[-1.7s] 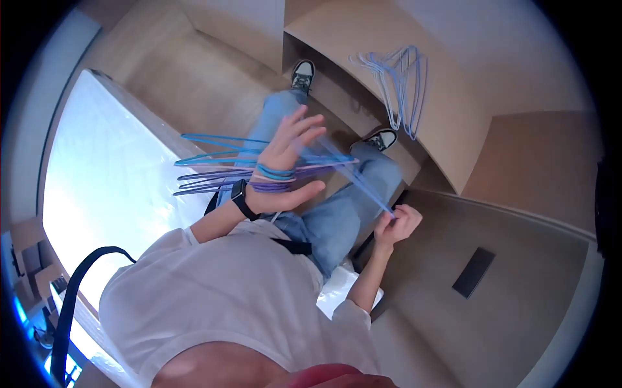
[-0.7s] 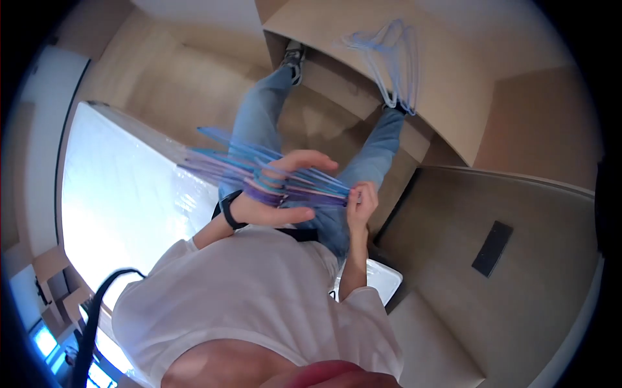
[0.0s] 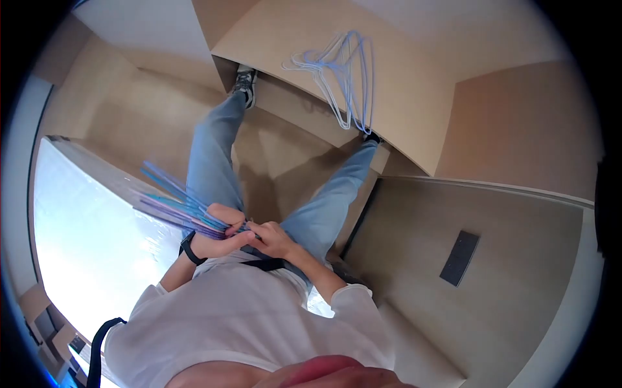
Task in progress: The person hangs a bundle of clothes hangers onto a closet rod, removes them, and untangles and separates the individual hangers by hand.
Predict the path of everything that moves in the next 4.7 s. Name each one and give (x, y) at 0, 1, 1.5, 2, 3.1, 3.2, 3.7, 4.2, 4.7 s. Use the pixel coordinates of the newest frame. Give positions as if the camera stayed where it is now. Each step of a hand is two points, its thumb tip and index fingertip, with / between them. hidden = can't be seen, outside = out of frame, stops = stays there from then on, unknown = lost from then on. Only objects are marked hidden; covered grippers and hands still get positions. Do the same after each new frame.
bundle of colored hangers: (206, 217) (195, 187) (185, 212) (162, 241) (203, 217) (209, 218) (229, 226) (234, 180) (232, 170)
blue hanger: hidden (361, 72) (285, 152) (263, 161) (188, 202) (196, 205) hidden hidden hidden
blue hanger: hidden hidden hidden hidden hidden hidden (351, 80) (364, 59) (365, 59)
left hand: (251, 235)/(224, 235) (240, 207)/(214, 204) (220, 213)/(218, 186) (205, 247)/(164, 163) (235, 268)/(237, 165) (252, 258)/(246, 171) (277, 238)/(283, 215) (202, 178)/(200, 201) (240, 176)/(220, 183)
right hand: (246, 241)/(248, 229) (378, 118)/(381, 125) (343, 199)/(354, 216) (325, 204)/(350, 215) (237, 229)/(241, 191) (234, 232)/(234, 201) (253, 240)/(254, 222) (371, 109)/(373, 106) (367, 100)/(370, 103)

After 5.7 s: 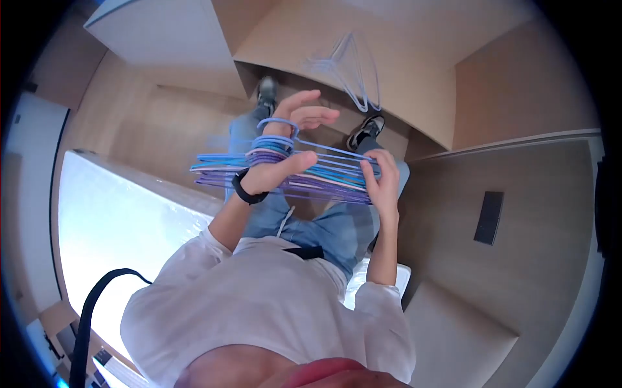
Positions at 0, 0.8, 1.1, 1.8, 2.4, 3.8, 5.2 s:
bundle of colored hangers: (284, 171) (260, 173) (251, 157) (257, 150) (259, 149) (236, 169) (271, 153)
lavender-blue hanger: hidden (360, 71) (360, 71) (353, 55) (368, 63) hidden hidden
left hand: (315, 159)/(316, 95) (339, 184)/(320, 176) (319, 172)/(297, 183) (275, 167)/(255, 172) (282, 167)/(273, 166) (280, 184)/(285, 167) (248, 143)/(240, 162)
right hand: (362, 162)/(368, 159) (290, 196)/(293, 183) (276, 194)/(285, 183) (356, 106)/(361, 100) (385, 103)/(385, 106) (267, 211)/(269, 187) (363, 103)/(366, 101)

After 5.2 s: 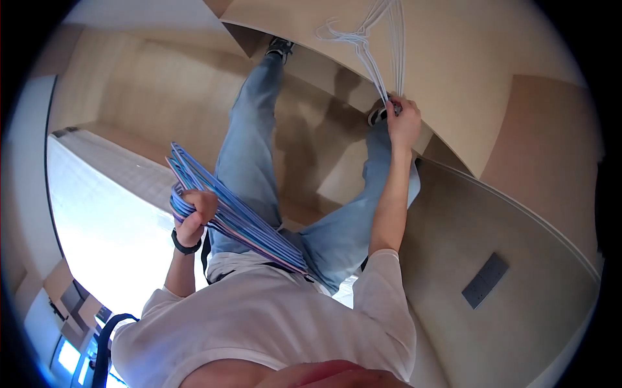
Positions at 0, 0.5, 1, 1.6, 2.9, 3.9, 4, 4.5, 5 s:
bundle of colored hangers: (233, 215) (235, 229) (234, 225) (189, 238) (223, 213) (193, 250) (187, 249) (167, 263) (209, 226)
white hanger: (384, 47) (396, 50) (397, 63) (321, 114) hidden hidden hidden hidden hidden
white hanger: hidden hidden hidden hidden (393, 49) (429, 69) (408, 57) (230, 191) hidden
left hand: (197, 217)/(197, 223) (211, 218)/(210, 218) (201, 212)/(201, 213) (208, 259)/(213, 234) (197, 233)/(190, 225) (191, 243)/(194, 234) (190, 252)/(196, 223) (202, 282)/(191, 256) (215, 237)/(207, 232)
right hand: (389, 103)/(394, 101) (398, 104)/(403, 101) (406, 115)/(409, 116) (342, 186)/(338, 190) (391, 102)/(396, 93) (445, 149)/(449, 147) (436, 162)/(435, 157) (301, 234)/(302, 230) (382, 104)/(387, 99)

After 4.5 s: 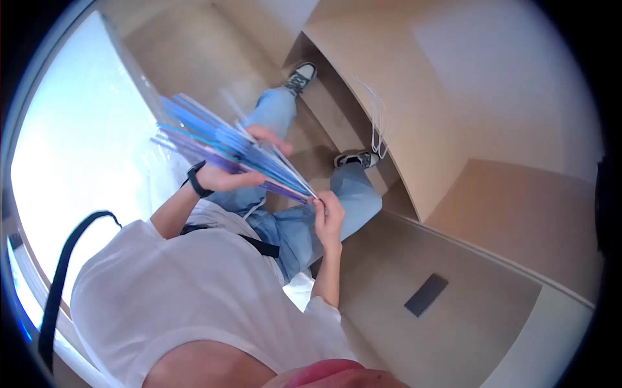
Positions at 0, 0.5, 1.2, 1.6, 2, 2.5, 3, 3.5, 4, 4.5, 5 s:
bundle of colored hangers: (233, 153) (272, 151) (270, 156) (257, 162) (256, 156) (253, 155) (255, 155) (251, 155) (249, 158) (250, 157) (255, 159)
white hanger: hidden (390, 108) (399, 113) (300, 121) (288, 130) (270, 145) (279, 151) (270, 151) (271, 149) hidden hidden
left hand: (262, 183)/(272, 154) (280, 158)/(260, 158) (258, 129)/(248, 138) (266, 154)/(275, 94) (280, 171)/(296, 126) (280, 175)/(298, 123) (271, 175)/(290, 141) (269, 176)/(289, 143) (263, 169)/(280, 135) (271, 171)/(257, 159) (255, 139)/(243, 138)
right hand: (311, 202)/(313, 199) (377, 143)/(380, 142) (394, 147)/(391, 149) (333, 184)/(336, 184) (342, 199)/(338, 204) (328, 209)/(337, 208) (333, 192)/(333, 191) (337, 198)/(334, 201) (338, 197)/(335, 201) (341, 174)/(344, 164) (368, 149)/(375, 147)

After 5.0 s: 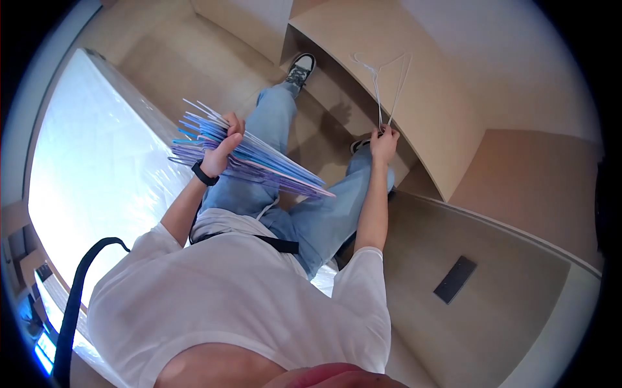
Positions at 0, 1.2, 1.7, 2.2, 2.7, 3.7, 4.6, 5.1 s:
bundle of colored hangers: (245, 155) (250, 157) (251, 158) (241, 159) (235, 164) (246, 159) (225, 170) (218, 176)
white hanger: (389, 83) (391, 85) (391, 88) (405, 82) (247, 140) hidden hidden hidden
white hanger: (387, 81) (387, 81) (387, 81) (387, 81) (387, 81) (369, 90) (274, 148) (239, 173)
left hand: (240, 137)/(231, 137) (252, 140)/(240, 140) (252, 140)/(241, 140) (251, 149)/(249, 135) (271, 191)/(284, 140) (250, 156)/(259, 133) (274, 194)/(287, 129) (259, 213)/(261, 112)
right hand: (375, 129)/(383, 126) (377, 122)/(383, 127) (378, 125)/(381, 128) (399, 143)/(390, 147) (326, 189)/(325, 194) (379, 129)/(378, 134) (349, 188)/(349, 190) (334, 194)/(344, 171)

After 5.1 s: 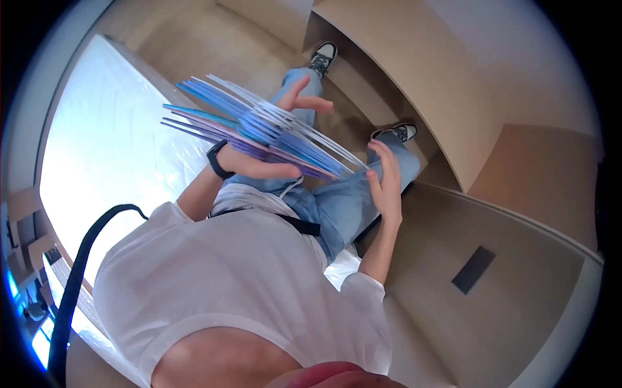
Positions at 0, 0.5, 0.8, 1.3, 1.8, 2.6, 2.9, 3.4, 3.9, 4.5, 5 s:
bundle of colored hangers: (258, 131) (297, 157) (295, 154) (328, 193) (324, 200) (315, 179) (310, 182) (326, 178) (328, 166) (314, 192) (306, 185)
left hand: (297, 172)/(305, 73) (284, 176)/(328, 88) (309, 199)/(355, 119) (335, 185)/(343, 167) (347, 193)/(333, 178) (341, 204)/(328, 194) (334, 186)/(325, 183) (370, 218)/(373, 197) (365, 257)/(407, 198) (365, 208)/(364, 194) (354, 172)/(348, 165)
right hand: (364, 168)/(374, 146) (353, 172)/(357, 137) (313, 196)/(312, 148) (336, 227)/(283, 211) (315, 242)/(320, 254) (314, 242)/(329, 253) (320, 237)/(315, 229) (318, 231)/(337, 204) (330, 221)/(364, 187) (340, 217)/(355, 188) (329, 206)/(339, 194)

